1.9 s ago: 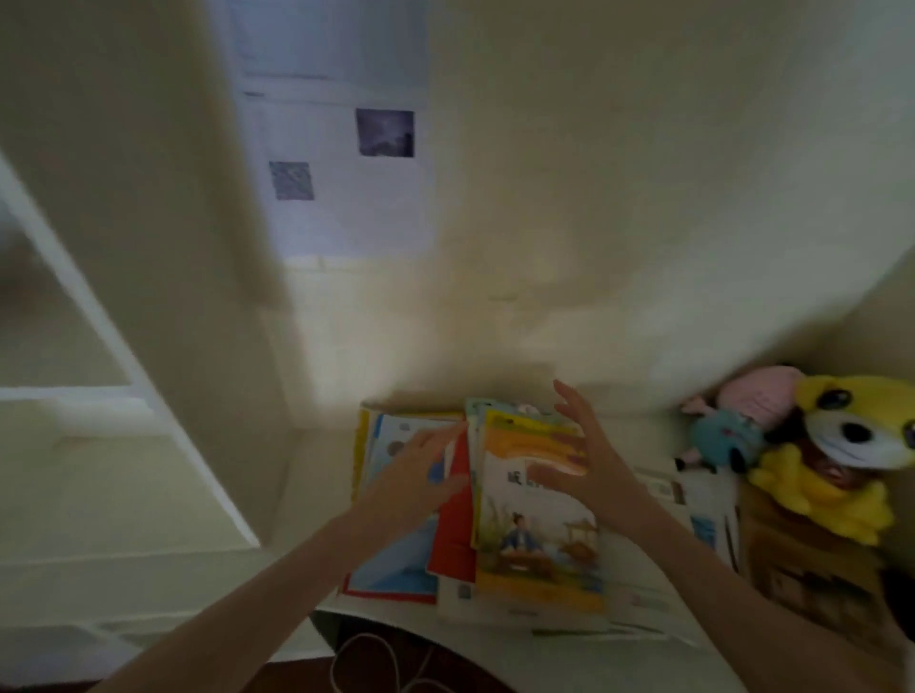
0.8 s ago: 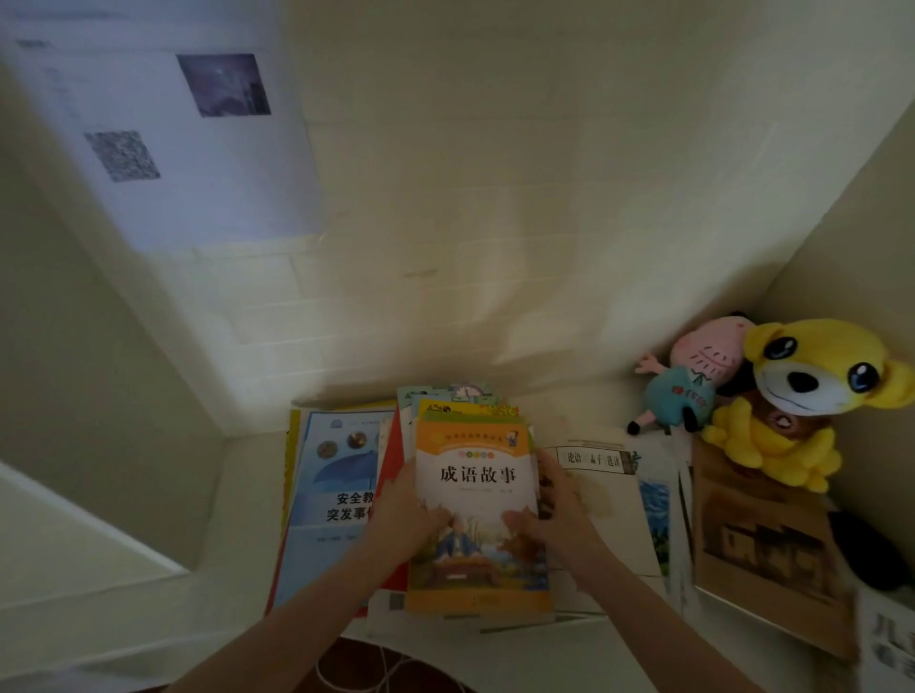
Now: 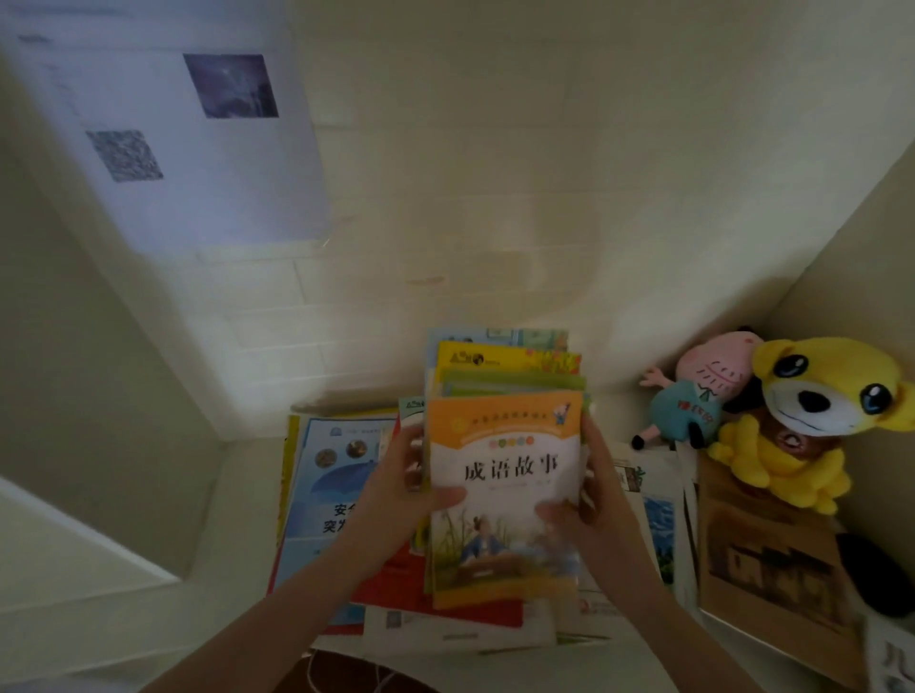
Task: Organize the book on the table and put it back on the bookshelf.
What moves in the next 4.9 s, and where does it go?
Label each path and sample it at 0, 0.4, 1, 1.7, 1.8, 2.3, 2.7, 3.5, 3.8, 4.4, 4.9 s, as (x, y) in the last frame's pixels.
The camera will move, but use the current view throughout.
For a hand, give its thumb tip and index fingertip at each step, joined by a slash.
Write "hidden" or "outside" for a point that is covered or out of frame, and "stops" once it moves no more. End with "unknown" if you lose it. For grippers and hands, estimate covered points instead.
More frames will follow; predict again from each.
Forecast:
stack of orange-covered idiom storybooks: (505, 489) (464, 459) (484, 454) (469, 463) (464, 461) (470, 463) (455, 458) (242, 484) outside hidden outside
left hand: (465, 490)/(444, 431) (422, 480)/(409, 428) (429, 480)/(418, 426) (421, 489)/(396, 409) (410, 483)/(373, 407) (425, 487)/(377, 413) (413, 480)/(423, 420) (230, 564)/(177, 450) outside unknown
right hand: (541, 506)/(575, 417) (493, 504)/(544, 423) (493, 498)/(525, 446) (492, 490)/(548, 416) (503, 485)/(553, 416) (488, 490)/(556, 425) (484, 483)/(520, 425) (329, 483)/(318, 407) outside outside outside

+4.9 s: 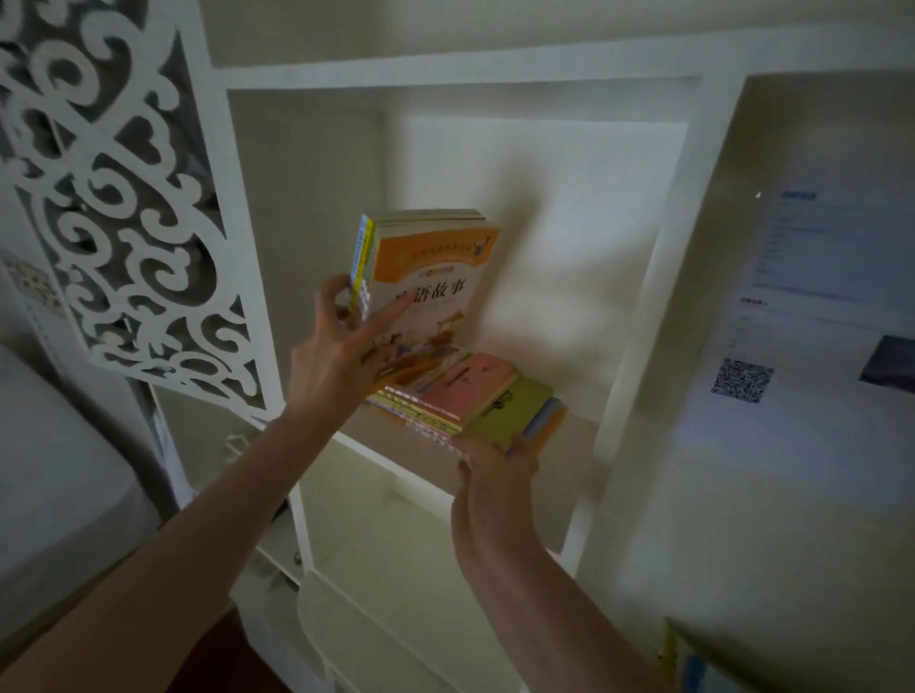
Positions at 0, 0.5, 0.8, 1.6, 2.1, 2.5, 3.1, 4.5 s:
stack of orange-covered idiom storybooks: (419, 297) (397, 289) (395, 290) (386, 261) (351, 262) (312, 271) (323, 283) (330, 327)
stack of pink, green and orange books: (469, 400) (460, 400) (463, 399) (429, 349) (416, 310) (393, 303) (394, 318) (373, 297)
left hand: (398, 351)/(403, 291) (384, 341)/(386, 273) (383, 339)/(383, 271) (369, 306)/(377, 238) (335, 302)/(340, 241) (342, 317)/(332, 252) (389, 286)/(323, 254) outside
right hand: (446, 441)/(481, 424) (476, 445)/(483, 438) (478, 446)/(479, 437) (400, 356)/(495, 299) (381, 297)/(443, 247) (349, 268)/(379, 209) (368, 339)/(408, 261) outside

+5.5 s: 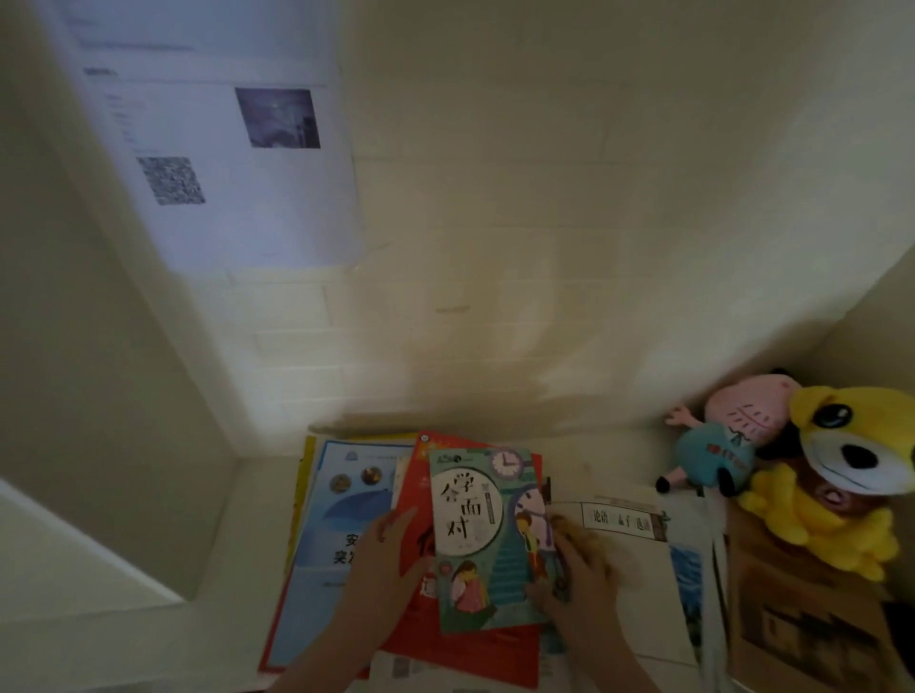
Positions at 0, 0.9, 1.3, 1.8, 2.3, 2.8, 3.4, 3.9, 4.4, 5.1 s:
teal book with clock cover: (490, 539) (422, 567) (318, 545) outside outside outside outside outside outside hidden
red essay book with pale textbook: (426, 600) (426, 600) (426, 600) (426, 600) (426, 600) (426, 600) (426, 600) (426, 600) (426, 600) (470, 559)
left hand: (430, 545)/(411, 492) (398, 562)/(423, 517) (318, 545)/(308, 481) outside outside outside outside outside (52, 513)/(93, 456) (410, 579)/(412, 530)
right hand: (514, 578)/(548, 519) (453, 621)/(479, 533) (347, 591)/(367, 505) outside outside outside outside outside (139, 480)/(138, 392) (486, 592)/(532, 524)

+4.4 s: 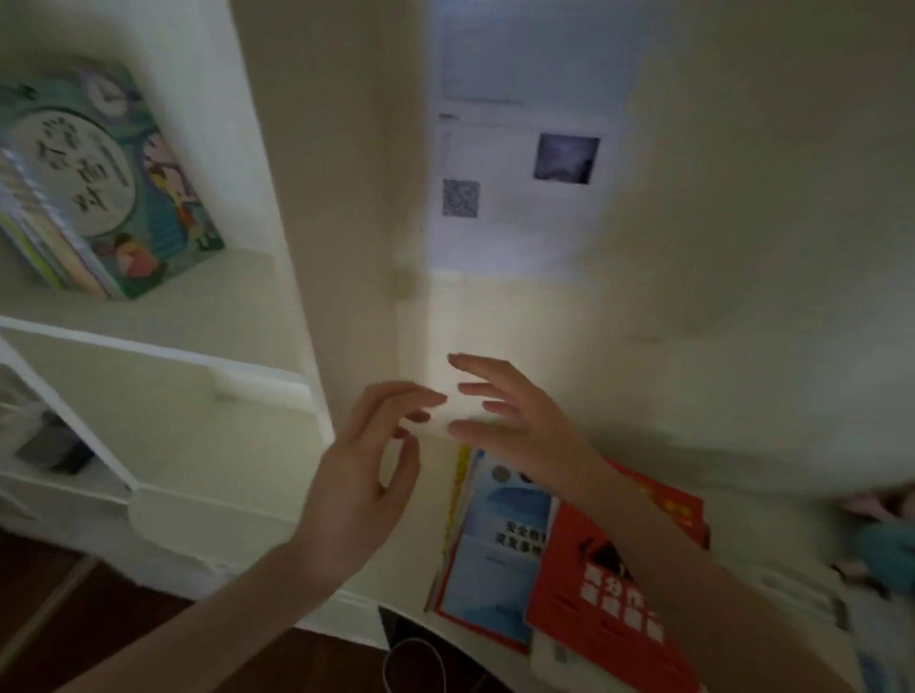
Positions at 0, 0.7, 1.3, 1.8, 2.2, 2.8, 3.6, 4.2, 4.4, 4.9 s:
red essay book with pale textbook: (608, 586) (653, 583) (663, 599) (657, 584) (666, 528) (611, 506) (603, 492) (582, 489) (567, 484) (561, 482)
bunch of purple children's encyclopedia books: hidden hidden hidden hidden (674, 409) hidden hidden hidden (669, 505) (698, 505)
left hand: (412, 433)/(440, 400) (574, 580)/(574, 536) (603, 561)/(570, 539) (614, 544)/(590, 512) (640, 524)/(604, 475) (554, 520)/(529, 462) (564, 506)/(556, 473) (553, 495)/(535, 458) (538, 498)/(522, 455) (537, 484)/(516, 448)
right hand: (448, 426)/(449, 359) (653, 618)/(699, 569) (696, 642)/(725, 568) (673, 639)/(709, 563) (685, 535)/(668, 503) (644, 532)/(660, 494) (684, 513)/(643, 492) (674, 470)/(634, 467) (672, 483)/(635, 485) (742, 475)/(711, 474)

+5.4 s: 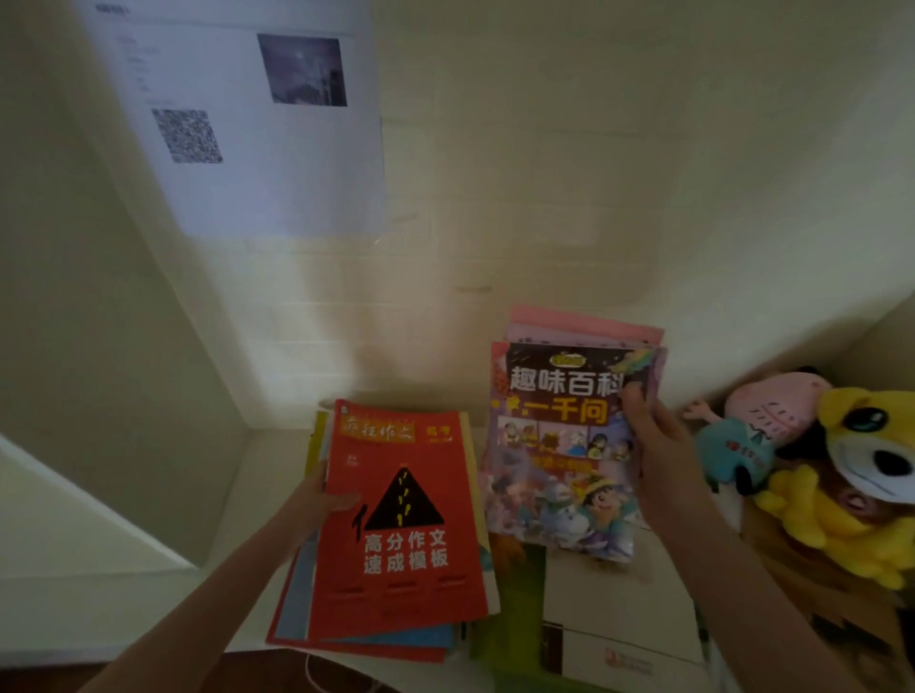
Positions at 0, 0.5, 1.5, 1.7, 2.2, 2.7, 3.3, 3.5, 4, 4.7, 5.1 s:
red essay book with pale textbook: (400, 517) (393, 584) stops
bunch of purple children's encyclopedia books: (569, 443) (407, 479) (401, 481) (376, 473) outside outside outside outside outside outside outside
left hand: (389, 501)/(367, 465) (388, 488)/(351, 431) (355, 535)/(354, 462) (339, 540)/(337, 483) outside outside outside outside outside outside (318, 562)/(303, 502)
right hand: (622, 391)/(597, 385) (450, 456)/(446, 430) (448, 499)/(430, 470) (423, 498)/(402, 466) outside outside outside outside outside (10, 475)/outside (427, 545)/(454, 470)

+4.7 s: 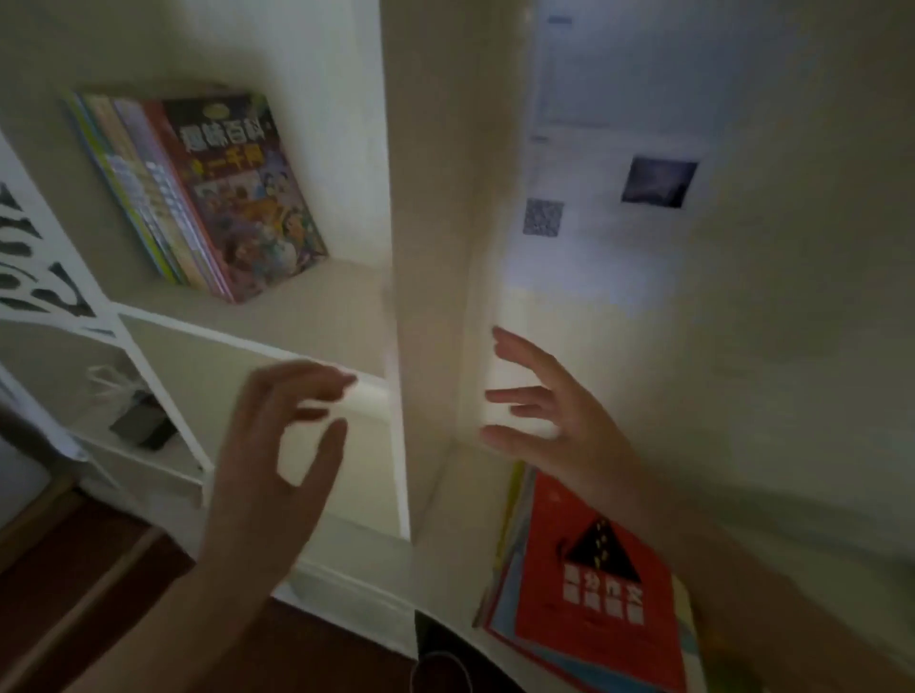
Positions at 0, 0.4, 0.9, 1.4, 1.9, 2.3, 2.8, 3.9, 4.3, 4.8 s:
red essay book with pale textbook: (600, 579) (600, 579) (633, 573) (654, 593) (758, 644) (663, 602) (614, 576) (609, 597) (601, 598) (610, 596)
pile with blue safety book: (508, 600) (508, 600) (508, 600) (508, 600) (508, 600) (508, 600) (586, 555) (576, 564) (564, 566) (579, 563)
left hand: (349, 416)/(357, 381) (560, 581)/(546, 522) (579, 586)/(541, 523) (531, 572)/(522, 541) (523, 583)/(515, 548) (533, 553)/(511, 555) (555, 566)/(517, 550) (569, 603)/(495, 591) (547, 608)/(511, 641) (574, 603)/(484, 580)
right hand: (479, 435)/(493, 333) (663, 608)/(684, 545) (645, 625)/(683, 572) (674, 642)/(693, 581) outside/(791, 638) (681, 653)/(715, 602) (625, 640)/(653, 584) (620, 639)/(654, 597) (615, 638)/(653, 604) (619, 626)/(670, 607)

